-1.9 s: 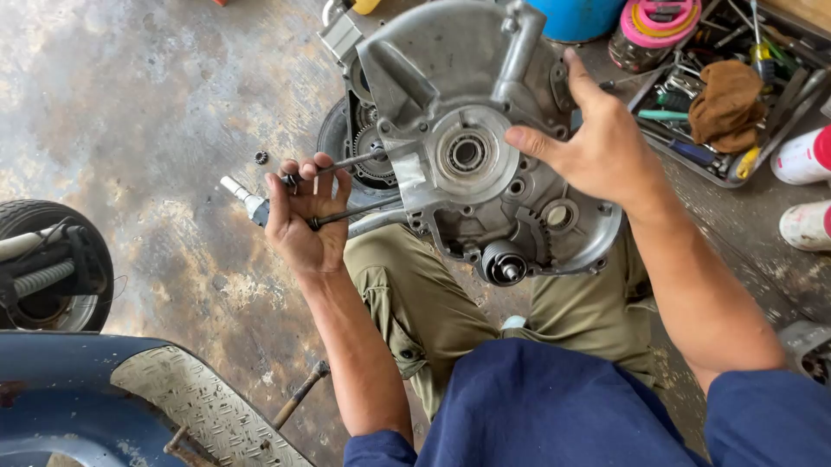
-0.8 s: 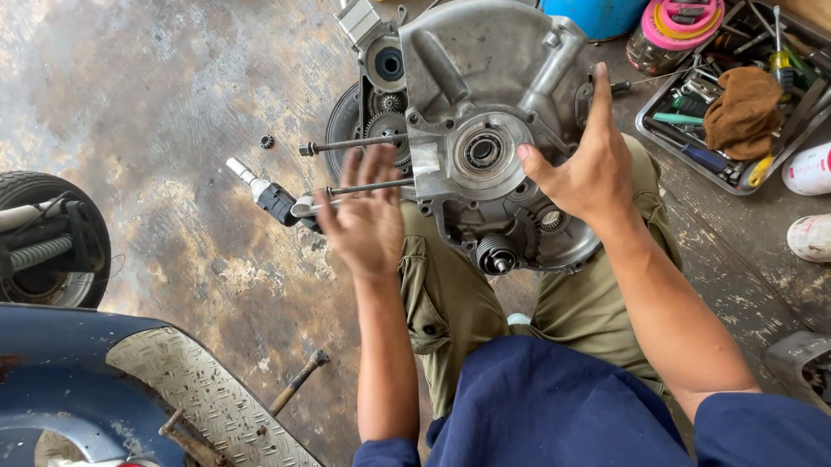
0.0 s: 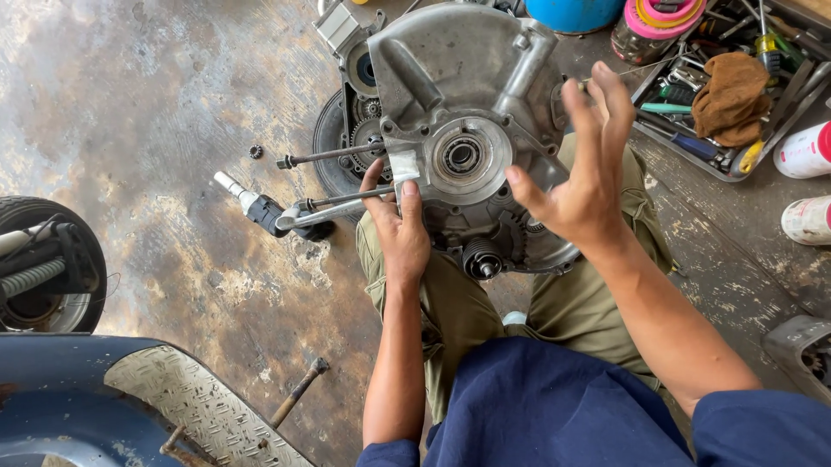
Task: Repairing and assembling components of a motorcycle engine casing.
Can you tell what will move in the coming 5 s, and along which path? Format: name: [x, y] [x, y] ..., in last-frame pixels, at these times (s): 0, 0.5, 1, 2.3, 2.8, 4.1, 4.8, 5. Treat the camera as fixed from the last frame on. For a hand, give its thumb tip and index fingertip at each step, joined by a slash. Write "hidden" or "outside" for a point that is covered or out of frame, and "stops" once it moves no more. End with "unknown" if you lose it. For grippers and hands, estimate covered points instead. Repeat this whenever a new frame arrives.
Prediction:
silver engine casing half: [471, 143] [471, 142] [466, 137] [482, 150] [482, 146] [471, 132] [461, 130] [455, 123]
left hand: [408, 188]/[378, 160] [408, 189]/[379, 162] [408, 173]/[367, 147] [406, 177]/[386, 156] [396, 192]/[387, 164] [453, 211]/[405, 168] [457, 207]/[406, 167] [455, 204]/[402, 165]
right hand: [506, 166]/[568, 83] [464, 190]/[482, 128] [522, 193]/[526, 155] [564, 185]/[566, 156] [553, 177]/[596, 128] [538, 136]/[563, 71] [523, 166]/[486, 128] [515, 172]/[478, 139]

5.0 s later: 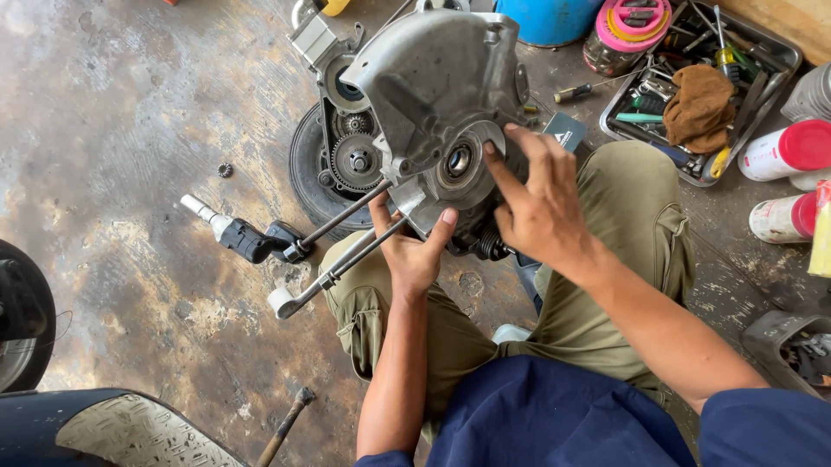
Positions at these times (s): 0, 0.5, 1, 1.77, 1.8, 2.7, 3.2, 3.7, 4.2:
silver engine casing half: [453, 136] [454, 133] [479, 114] [503, 118] [505, 116] [489, 132] [485, 132] [474, 144] [473, 138]
brown rag: [700, 108] [700, 108] [700, 108] [700, 108] [700, 108] [687, 108] [602, 134] [501, 159] [506, 167]
left hand: [454, 218]/[397, 179] [452, 213]/[391, 177] [471, 196]/[413, 160] [488, 182]/[442, 146] [488, 183]/[443, 146] [480, 192]/[433, 166] [480, 195]/[427, 174] [476, 206]/[423, 185] [472, 205]/[420, 185]
right hand: [512, 186]/[477, 153] [537, 177]/[534, 151] [561, 221]/[558, 188] [609, 177]/[606, 177] [601, 186]/[598, 190] [700, 91]/[715, 85] [625, 118]/[639, 116] [513, 175]/[503, 163] [507, 192]/[495, 177]

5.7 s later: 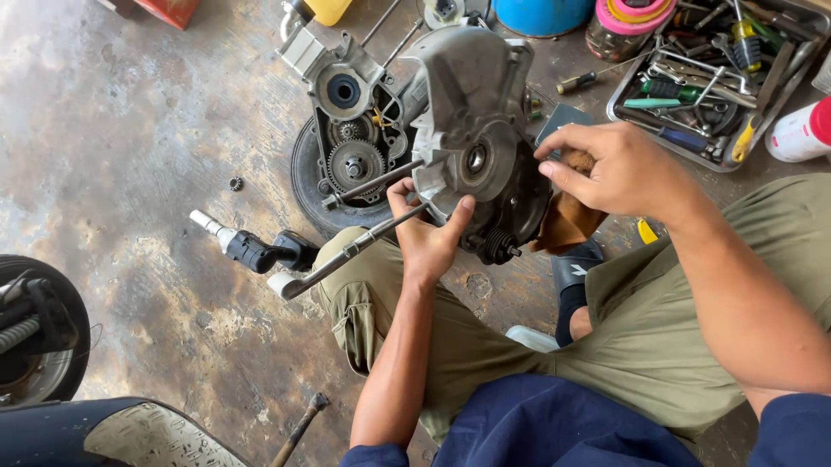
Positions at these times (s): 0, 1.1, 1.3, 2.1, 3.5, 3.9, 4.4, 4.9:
silver engine casing half: [476, 139] [473, 127] [470, 128] [473, 125] [471, 131] [478, 133] [489, 136] [497, 138]
brown rag: [566, 210] [557, 229] [555, 232] [687, 37] [679, 71] stops
left hand: [467, 205]/[420, 181] [465, 195]/[416, 177] [462, 195]/[414, 177] [460, 193]/[418, 174] [462, 199]/[414, 180] [463, 199]/[417, 180] [474, 213]/[429, 183] [484, 219]/[441, 184]
right hand: [553, 171]/[546, 158] [530, 184]/[509, 154] [529, 188]/[511, 169] [718, 29]/[756, 6] [552, 142]/[549, 110] [530, 142]/[541, 103] [523, 149]/[552, 80] [524, 141]/[579, 69]

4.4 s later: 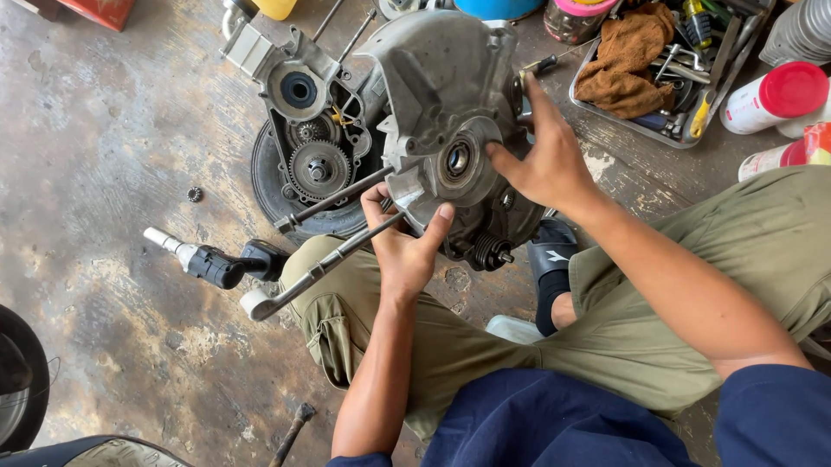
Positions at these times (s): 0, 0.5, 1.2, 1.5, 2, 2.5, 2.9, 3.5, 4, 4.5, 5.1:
silver engine casing half: [453, 135] [461, 137] [509, 119] [592, 22] [624, 12] outside outside [611, 2] [601, 3] [603, 5] [597, 9]
left hand: [444, 214]/[397, 186] [455, 219]/[409, 186] [406, 200]/[363, 140] [508, 167]/[486, 120] [523, 130]/[551, 71] [549, 151]/[563, 84] [524, 135]/[544, 70] [514, 125]/[545, 71] [518, 130]/[541, 62] [527, 120]/[529, 102] [509, 123]/[537, 73]
right hand: [488, 146]/[511, 76] [489, 138]/[537, 65] [544, 206]/[574, 112] [601, 133]/[698, 67] [647, 126]/[759, 53] [637, 112]/[742, 37] [632, 112]/[737, 34] [628, 113]/[736, 35] [624, 117]/[727, 41] [628, 118]/[734, 36] [624, 121]/[723, 41]

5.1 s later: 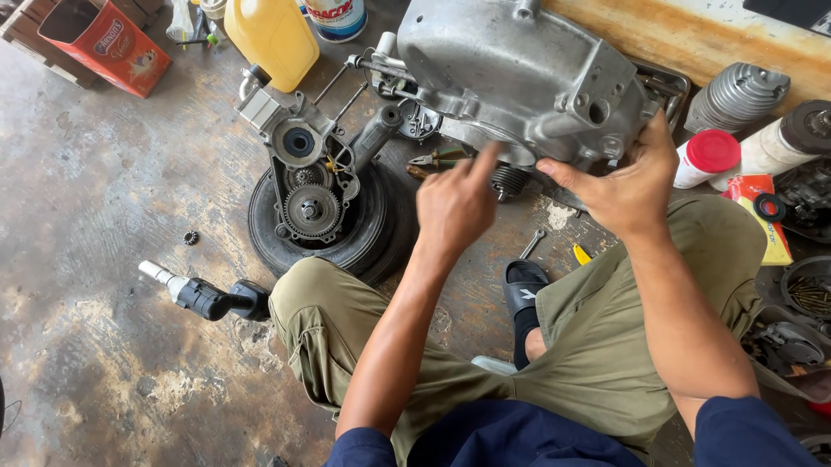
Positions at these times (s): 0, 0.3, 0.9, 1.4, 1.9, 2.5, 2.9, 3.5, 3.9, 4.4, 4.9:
silver engine casing half: [521, 91] [521, 90] [508, 117] [505, 122] [499, 128] [488, 129] [489, 131] [479, 140] [473, 137] [468, 144] [500, 140]
left hand: [469, 175]/[488, 137] [476, 168]/[487, 136] [442, 168]/[410, 162] [451, 171]/[429, 148] [471, 182]/[425, 159] [478, 174]/[423, 156] [476, 182]/[418, 161] [461, 176]/[398, 171] [443, 169]/[393, 169] [461, 177]/[389, 169] [378, 184]/[404, 167]
right hand: [550, 167]/[604, 112] [551, 167]/[603, 112] [546, 177]/[599, 122] [540, 179]/[573, 128] [532, 186]/[560, 132] [516, 189]/[557, 139] [517, 189]/[556, 141] [504, 198]/[544, 153] [507, 202]/[548, 159] [503, 204]/[544, 162] [523, 175]/[560, 125]

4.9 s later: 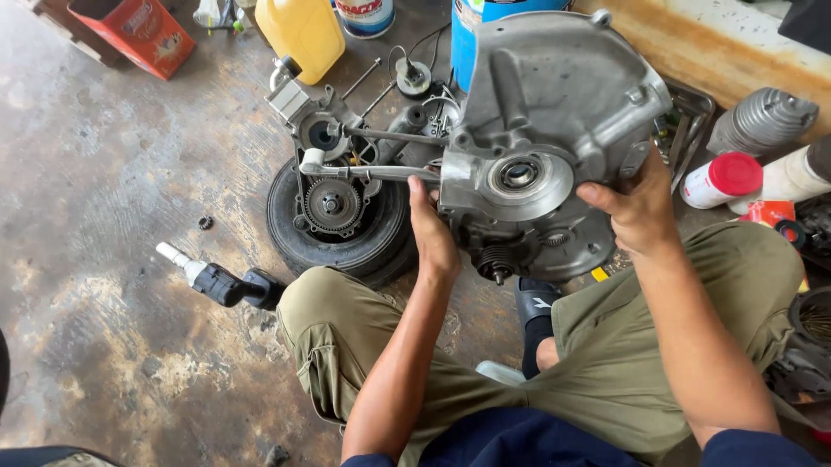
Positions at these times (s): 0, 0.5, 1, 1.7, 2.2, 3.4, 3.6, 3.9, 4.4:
silver engine casing half: [539, 149] [519, 157] [534, 170] stops
left hand: [408, 181]/[431, 165] [449, 210]/[391, 192] [469, 205]/[480, 199] [469, 196]/[479, 194] stops
right hand: [561, 188]/[603, 140] [539, 179]/[572, 146] [580, 192]/[602, 151] [491, 220]/[505, 167] [493, 223]/[504, 180] [485, 212]/[504, 166] [496, 210]/[516, 184] [492, 207]/[506, 179] [504, 199]/[523, 175]

